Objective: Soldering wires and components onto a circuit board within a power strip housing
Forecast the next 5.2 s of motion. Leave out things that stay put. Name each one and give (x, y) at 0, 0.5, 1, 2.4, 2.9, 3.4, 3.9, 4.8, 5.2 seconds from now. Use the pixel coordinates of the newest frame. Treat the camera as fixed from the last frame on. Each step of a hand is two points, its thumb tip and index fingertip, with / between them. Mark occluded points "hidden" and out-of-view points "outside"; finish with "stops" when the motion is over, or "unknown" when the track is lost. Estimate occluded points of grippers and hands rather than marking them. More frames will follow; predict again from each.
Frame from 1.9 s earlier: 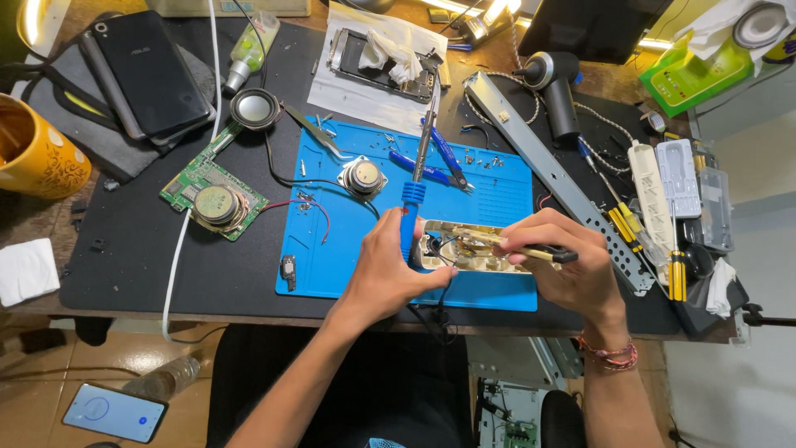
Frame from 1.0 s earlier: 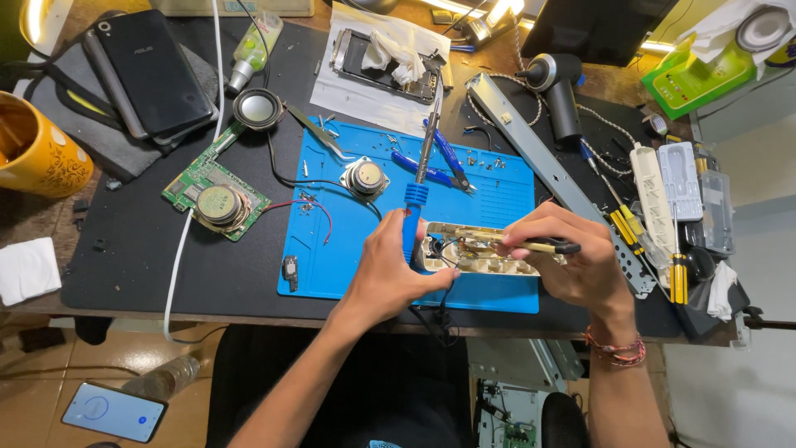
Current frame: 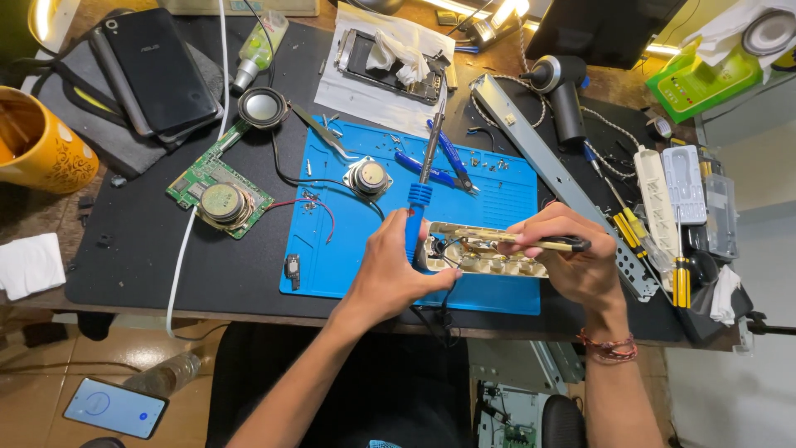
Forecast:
open cream power strip housing: (485, 251) (484, 250) (483, 251) (502, 255) (503, 257) (502, 257) (503, 259) (501, 261) (501, 248)
cream and black utility knife: (525, 240) (531, 249) (525, 253) (565, 193) (559, 208) (537, 212) (556, 189) (557, 229) (559, 199)
left hand: (452, 270)/(423, 238) (452, 272)/(423, 239) (450, 271)/(422, 238) (455, 253)/(427, 236) (451, 251)/(433, 232) (448, 252)/(429, 239) (451, 251)/(422, 247) (458, 255)/(419, 255) (451, 247)/(417, 240)
right hand: (527, 247)/(520, 247) (532, 257)/(526, 254) (525, 257)/(526, 257) (593, 190)/(574, 187) (571, 205)/(566, 203) (536, 214)/(545, 207) (551, 197)/(568, 187) (529, 240)/(570, 224) (545, 211)/(575, 200)

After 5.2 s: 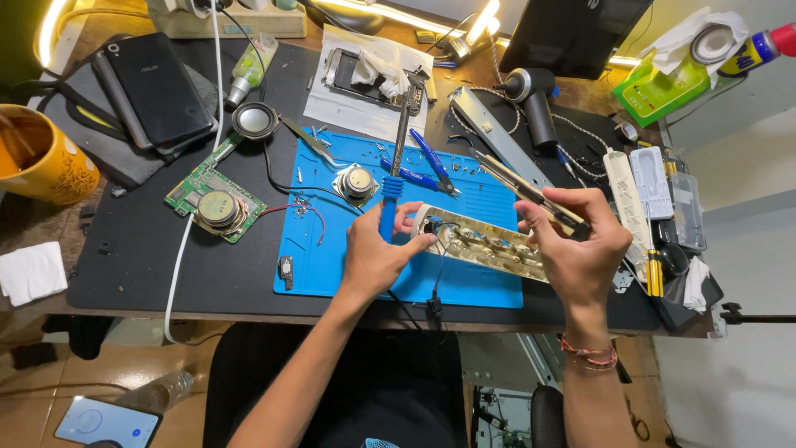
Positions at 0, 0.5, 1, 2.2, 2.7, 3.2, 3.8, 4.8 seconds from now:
blue-handled soldering iron: (393, 183) (399, 165) (436, 188) (485, 265) (472, 311) (500, 321) (512, 330) (470, 317)
cream and black utility knife: (529, 193) (533, 197) (571, 212) (491, 191) stops
left hand: (433, 240)/(401, 235) (443, 226)/(418, 210) (465, 252)/(443, 245) (514, 346)/(491, 321) (506, 426)/(487, 380) (387, 289)/(392, 282) (404, 263)/(404, 259) (317, 254)/(314, 256)
right hand: (515, 203)/(541, 192) (547, 204)/(560, 201) (560, 203)/(563, 194) (492, 300)/(473, 270) (454, 359)/(471, 337) (534, 351)/(527, 330) (542, 361)/(537, 342) (495, 352)/(491, 327)

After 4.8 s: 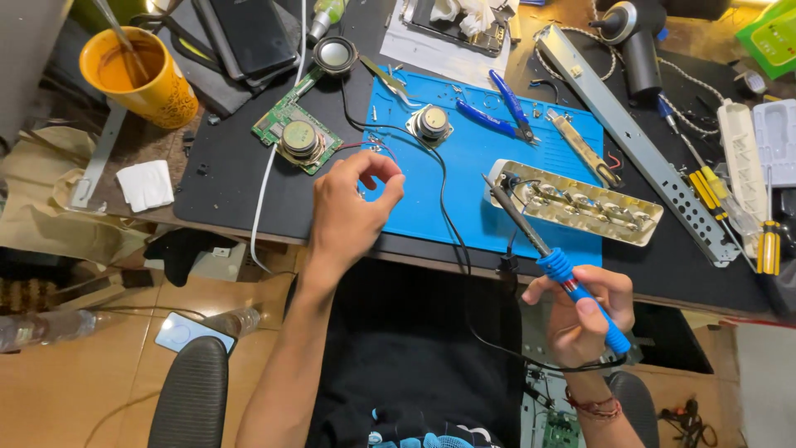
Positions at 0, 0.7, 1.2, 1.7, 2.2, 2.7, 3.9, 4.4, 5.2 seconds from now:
blue-handled soldering iron: (553, 261) (652, 245) (722, 233) (722, 233) (722, 230) (714, 231) (712, 222) (713, 211) (721, 204)
left hand: (400, 180)/(397, 182) (576, 169)/(572, 170) (643, 149)/(642, 155) (661, 130)/(668, 126) (609, 159)/(618, 149) (589, 176)/(598, 155) (599, 183)/(604, 158) (616, 181)/(631, 161) (638, 210)/(655, 189)
right hand: (579, 299)/(577, 274) (674, 287)/(675, 270) (741, 266)/(742, 254) (763, 260)/(747, 247) (764, 253)/(748, 242) (752, 251)/(743, 242) (744, 245)/(735, 238) (737, 232)/(728, 227) (741, 227)/(729, 223)

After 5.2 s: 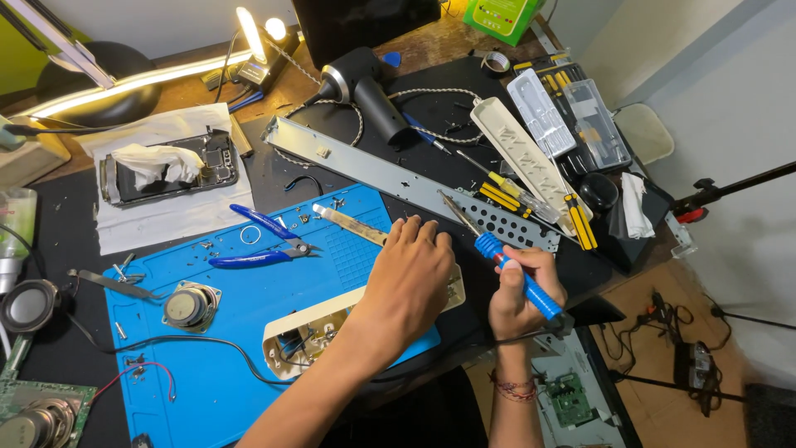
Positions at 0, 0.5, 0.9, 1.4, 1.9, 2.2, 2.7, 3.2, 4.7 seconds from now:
blue-handled soldering iron: (488, 244) (503, 245) (521, 244) (531, 243) (533, 243) (535, 243) (541, 241) (529, 232) (513, 245)
left hand: (432, 274)/(440, 241) (421, 282)/(417, 254) (417, 269)/(416, 244) (421, 266)/(420, 239) (419, 271)/(418, 243) (418, 273)/(418, 242) (420, 272)/(418, 242) (417, 270)/(412, 241) (417, 263)/(408, 240)
right hand: (512, 262)/(504, 258) (537, 261)/(527, 253) (560, 259)/(543, 251) (574, 257)/(555, 253) (577, 258)/(556, 254) (578, 257)/(558, 253) (580, 257)/(566, 249) (570, 252)/(558, 242) (549, 256)/(538, 253)

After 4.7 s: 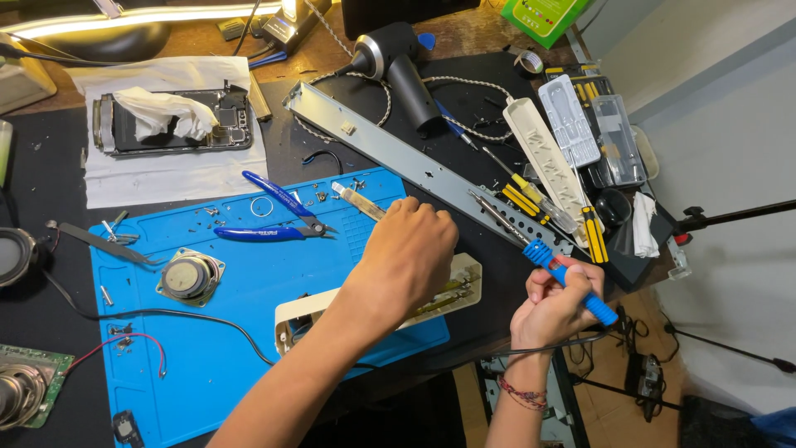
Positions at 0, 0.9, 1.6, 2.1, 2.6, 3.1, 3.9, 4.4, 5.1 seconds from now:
blue-handled soldering iron: (536, 251) (531, 250) (529, 249) (529, 249) (539, 249) (550, 248) (550, 245) (555, 247) (559, 247)
left hand: (440, 258)/(432, 233) (438, 257)/(430, 235) (437, 261)/(430, 236) (437, 262)/(430, 235) (436, 257)/(429, 236) (433, 253)/(426, 231) (432, 255)/(424, 232) (429, 246)/(422, 230) (427, 246)/(420, 227)
right hand: (573, 266)/(562, 262) (571, 265)/(558, 259) (566, 266)/(554, 260) (566, 266)/(556, 260) (577, 268)/(563, 260) (602, 268)/(577, 260) (608, 273)/(577, 260) (601, 271)/(582, 261) (597, 277)/(584, 261)

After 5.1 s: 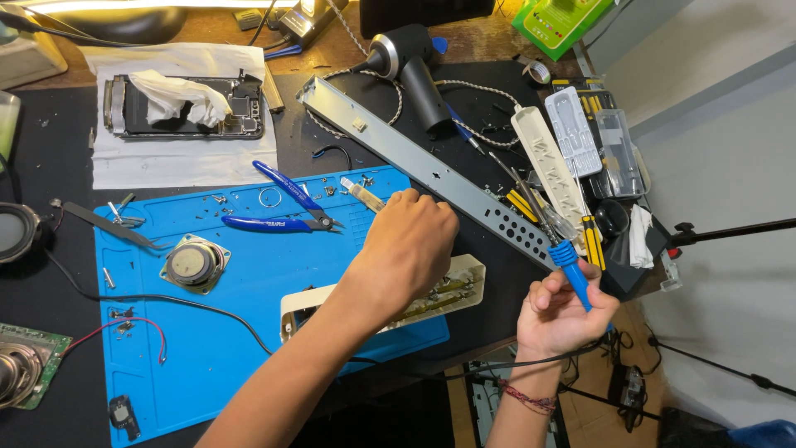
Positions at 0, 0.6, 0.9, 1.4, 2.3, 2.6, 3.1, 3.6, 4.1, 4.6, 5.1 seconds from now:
blue-handled soldering iron: (562, 253) (557, 252) (552, 244) (551, 240) (581, 251) (576, 250) (587, 252) (587, 251) (589, 252) (590, 253) (561, 261)
long perforated metal rail: (435, 174) (435, 174) (434, 170) (428, 182) (437, 180) (435, 186) (437, 193) stops
left hand: (434, 245)/(428, 227) (433, 243)/(428, 225) (443, 207)/(454, 182) (444, 206)/(457, 201) (481, 193)/(479, 192) (478, 184)/(484, 179) (485, 181)/(492, 182) (480, 186)/(490, 180) (486, 188)/(498, 168) (487, 173)/(509, 149) (461, 190)/(490, 138)
right hand: (598, 284)/(586, 268) (594, 282)/(586, 265) (590, 268)/(580, 256) (589, 261)/(579, 249) (618, 290)/(611, 270) (614, 286)/(608, 267) (622, 289)/(613, 271) (622, 288)/(613, 270) (625, 288)/(614, 270) (626, 290)/(617, 271) (611, 292)/(590, 272)

